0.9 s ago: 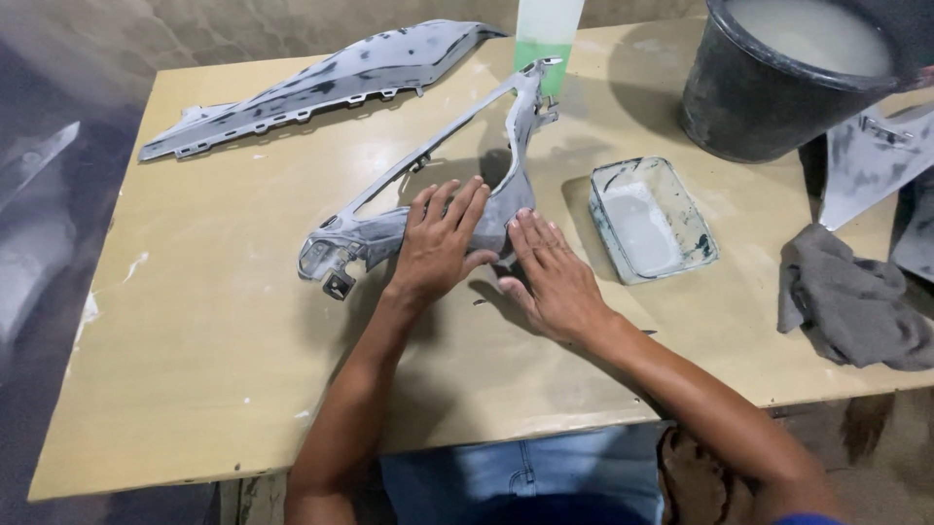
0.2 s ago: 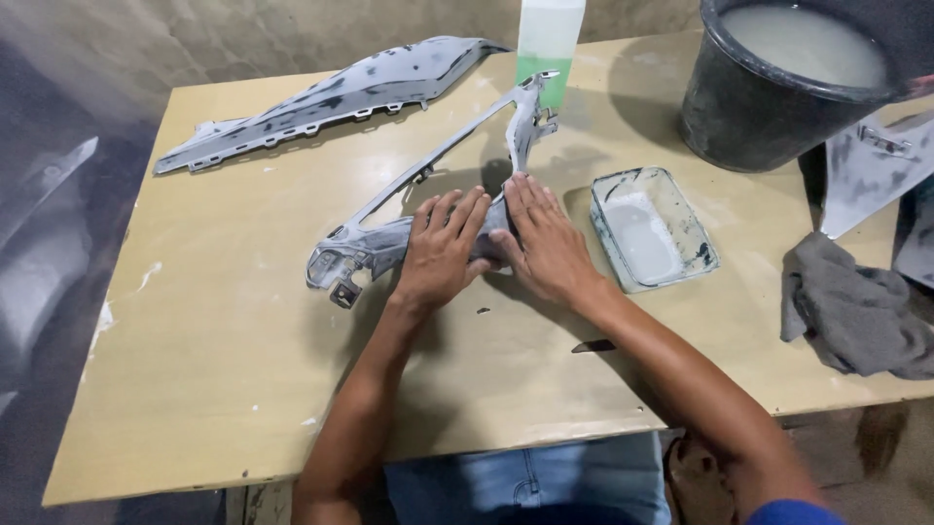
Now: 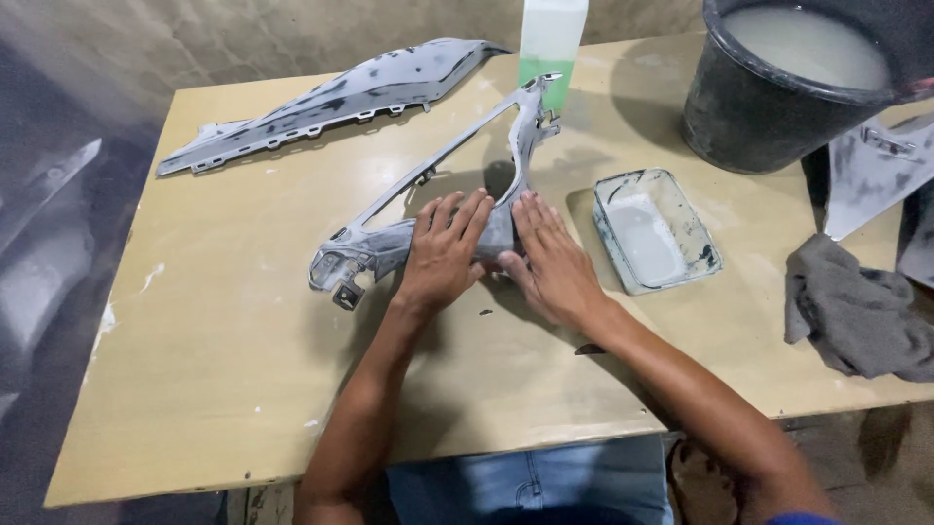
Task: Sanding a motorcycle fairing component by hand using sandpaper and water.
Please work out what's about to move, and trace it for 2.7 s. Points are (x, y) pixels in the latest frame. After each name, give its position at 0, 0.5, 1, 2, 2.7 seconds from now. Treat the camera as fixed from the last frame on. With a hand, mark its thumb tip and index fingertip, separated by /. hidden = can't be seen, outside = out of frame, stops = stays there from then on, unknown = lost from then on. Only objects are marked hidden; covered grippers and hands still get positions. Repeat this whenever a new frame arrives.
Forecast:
small piece of sandpaper: (518, 233) (518, 223) (516, 225) (522, 213) (522, 213)
left hand: (483, 267)/(491, 200) (496, 268)/(491, 199) (497, 271)/(490, 200) (503, 268)/(479, 198) (493, 261)/(465, 208)
right hand: (501, 257)/(514, 204) (520, 246)/(509, 213) (525, 231)/(500, 214) (511, 245)/(510, 202) (525, 231)/(513, 197)

